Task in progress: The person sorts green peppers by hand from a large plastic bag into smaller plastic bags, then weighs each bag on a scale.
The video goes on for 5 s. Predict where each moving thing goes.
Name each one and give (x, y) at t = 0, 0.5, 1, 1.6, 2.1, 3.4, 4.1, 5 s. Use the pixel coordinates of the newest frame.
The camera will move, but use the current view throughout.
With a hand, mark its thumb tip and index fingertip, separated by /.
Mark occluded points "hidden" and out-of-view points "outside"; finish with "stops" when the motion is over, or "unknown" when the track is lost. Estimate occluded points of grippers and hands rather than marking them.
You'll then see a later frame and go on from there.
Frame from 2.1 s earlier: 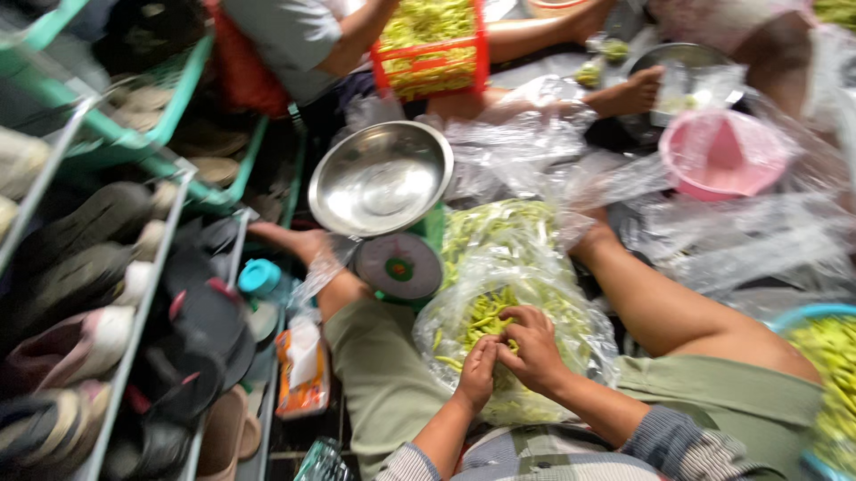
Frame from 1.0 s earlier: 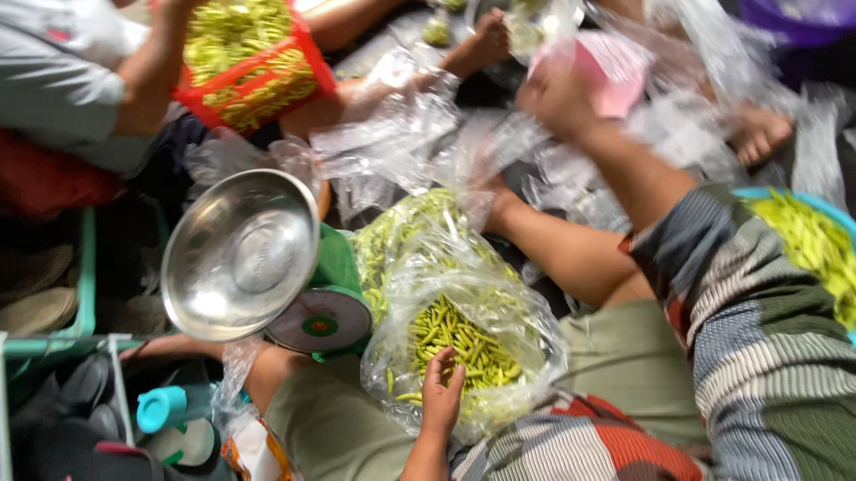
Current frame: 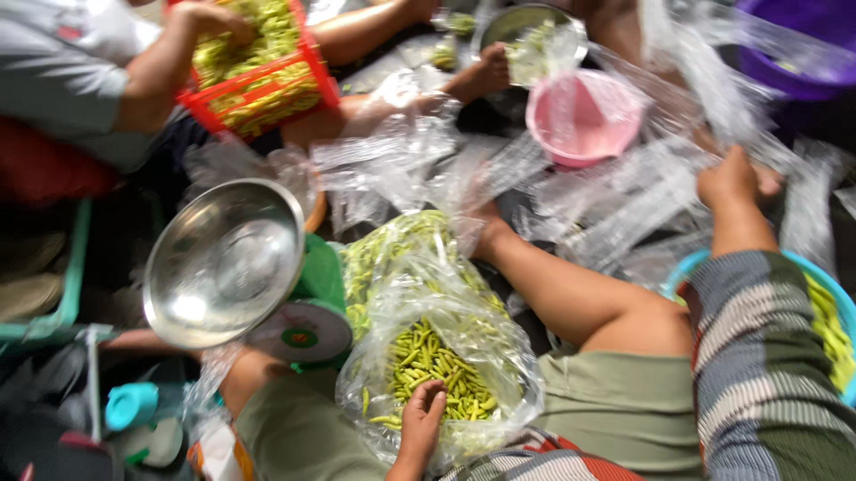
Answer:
small clear plastic bag: (725, 107) (436, 290) outside (351, 454) outside (347, 445) (327, 474) (272, 480)
left hand: (444, 394)/(443, 383) (426, 369)/(423, 335) (376, 447)/(375, 444) (387, 418)/(388, 415) (396, 434)/(383, 420) (391, 405)/(388, 395) (386, 414)/(376, 409) (370, 418)/(362, 408)
right hand: (709, 173)/(727, 160) (462, 278)/(462, 283) (402, 444)/(372, 423) (420, 405)/(410, 397) (415, 441)/(415, 422) (410, 414)/(395, 418) (416, 410)/(403, 422) (455, 439)/(453, 440)

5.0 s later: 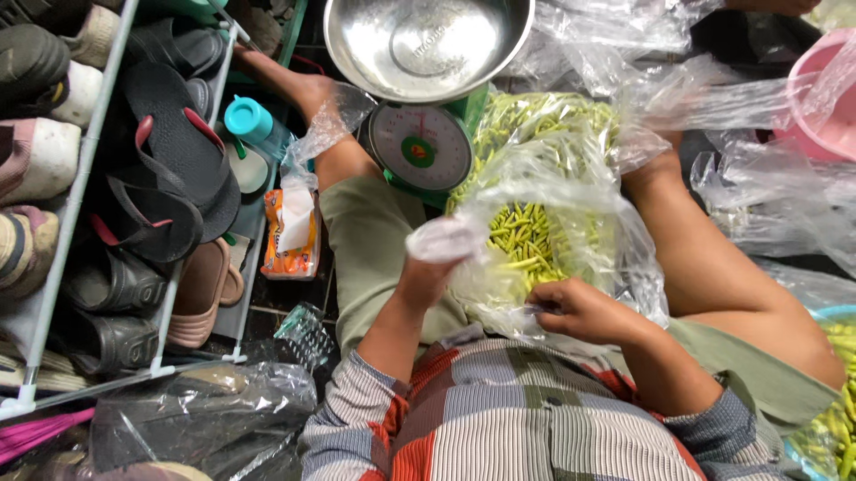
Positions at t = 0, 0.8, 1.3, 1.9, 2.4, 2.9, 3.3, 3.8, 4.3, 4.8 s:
small clear plastic bag: (445, 243) (471, 244) (442, 252) (487, 265) (493, 260) (514, 268) (522, 254) (500, 261) (517, 277) (511, 250)
left hand: (480, 256)/(476, 243) (482, 256)/(476, 241) (461, 268)/(446, 250) (486, 279)/(481, 271) (502, 259)/(490, 226) (516, 285)/(529, 241) (497, 283)/(497, 227) (496, 270)/(497, 220) (522, 280)/(512, 236) (505, 263)/(505, 222)
right hand: (539, 318)/(535, 318) (574, 265)/(614, 238) (613, 237)/(628, 211) (589, 250)/(609, 212) (556, 267)/(542, 248) (528, 273)/(512, 270) (535, 273)/(529, 262) (531, 277)/(510, 272) (515, 272)/(507, 250) (518, 282)/(523, 264)

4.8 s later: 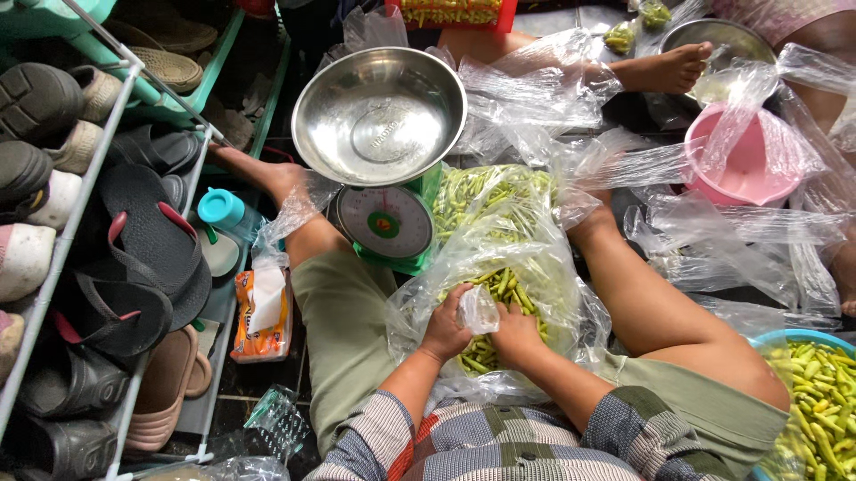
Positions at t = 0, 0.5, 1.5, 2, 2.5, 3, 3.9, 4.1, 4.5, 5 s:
small clear plastic bag: (479, 310) (486, 325) (476, 320) (461, 312) (472, 317) (485, 317) (474, 317) stops
left hand: (475, 323)/(470, 283) (495, 341)/(485, 295) (497, 337)/(487, 302) (487, 326)/(465, 287) (490, 328)/(475, 291) (489, 325)/(477, 300) (474, 320)/(470, 289) stops
right hand: (491, 340)/(493, 322) (511, 313)/(509, 312) (493, 341)/(485, 316) (509, 324)/(504, 297) (496, 317)/(488, 308) (495, 338)/(492, 318) (500, 305)/(487, 304) (500, 353)/(498, 305) (507, 375)/(500, 335) (509, 346)/(501, 329)

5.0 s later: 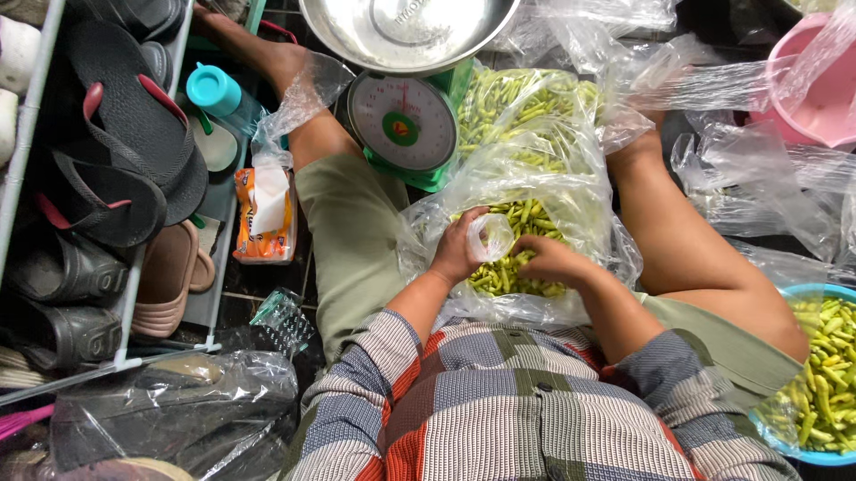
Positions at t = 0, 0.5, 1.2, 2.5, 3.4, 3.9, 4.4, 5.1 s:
small clear plastic bag: (490, 238) (497, 251) (498, 252) (468, 218) (480, 227) (491, 234) (488, 241) (480, 230)
handful of green peppers: (527, 259) (511, 234) (501, 246) (468, 216) (479, 227) hidden hidden hidden
handful of green peppers: hidden hidden hidden hidden hidden (549, 227) (497, 235) hidden
left hand: (486, 240)/(486, 209) (508, 262)/(502, 226) (513, 266)/(489, 206) (487, 233)/(445, 181) (494, 247)/(460, 190) (498, 256)/(475, 196) (501, 262)/(483, 200) (497, 250)/(462, 191)
right hand: (521, 274)/(515, 257) (511, 250)/(504, 224) (533, 234)/(524, 215) (514, 240)/(518, 209) (505, 295)/(489, 267) (550, 249)/(529, 225) (501, 251)/(485, 222) (504, 297)/(507, 267)

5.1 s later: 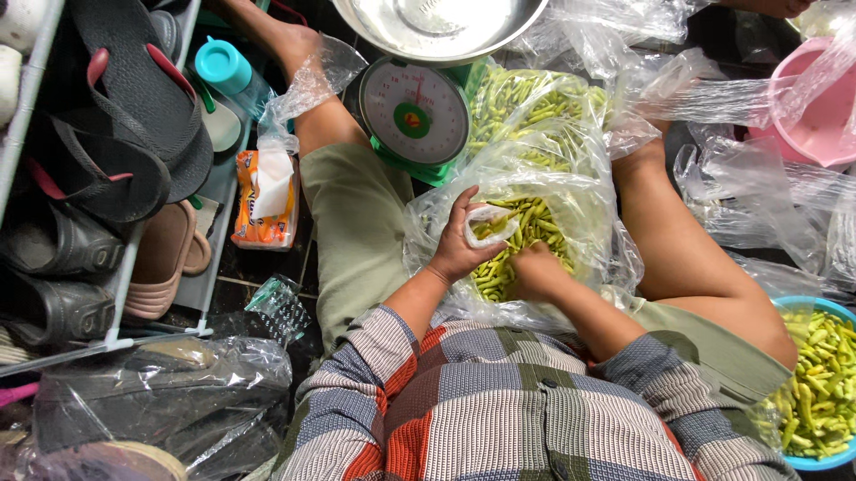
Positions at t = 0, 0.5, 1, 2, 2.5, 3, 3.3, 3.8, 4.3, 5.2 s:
small clear plastic bag: (490, 227) (491, 225) (497, 230) (488, 225) (492, 228) (492, 230) (495, 230) (539, 182) outside (456, 24)
handful of green peppers: hidden (504, 274) (548, 232) (489, 225) hidden hidden hidden hidden hidden hidden
left hand: (505, 248)/(473, 188) (504, 247)/(474, 187) (509, 252)/(481, 190) (502, 248)/(470, 184) (502, 254)/(476, 186) (501, 256)/(478, 189) (504, 255)/(483, 189) (506, 255)/(477, 185) (504, 246)/(484, 187) (496, 274)/(505, 244)
right hand: (505, 296)/(508, 267) (502, 289)/(493, 277) (551, 257)/(536, 227) (525, 266)/(523, 243) (533, 266)/(523, 260) (515, 219)/(503, 202) (510, 220)/(506, 211) (568, 153)/(547, 136) outside (488, 270)/(493, 270)

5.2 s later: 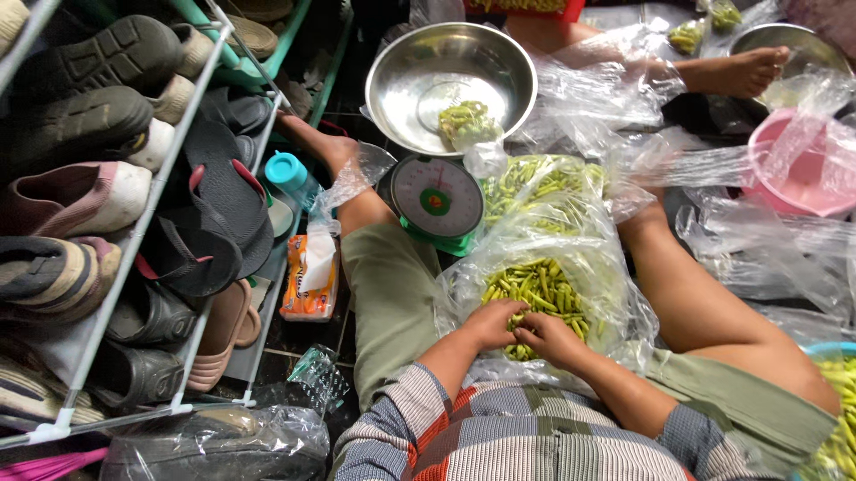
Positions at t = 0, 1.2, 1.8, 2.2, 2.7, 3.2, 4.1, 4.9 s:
small clear plastic bag: (468, 128) (486, 145) (514, 308) (537, 308) (530, 314) (514, 321) (504, 339) (494, 328)
left hand: (522, 336)/(529, 307) (504, 284)/(504, 272) (527, 327)/(517, 285) (537, 314)/(534, 308) (535, 313)/(533, 310) (540, 316)/(534, 318) (531, 308)/(533, 301) (506, 310)/(511, 310)
right hand: (515, 332)/(520, 333) (544, 108)/(539, 86) (526, 301)/(515, 289) (545, 314)/(547, 267) (556, 294)/(555, 288) (539, 327)/(515, 299) (548, 303)/(541, 303) (509, 321)/(515, 313)

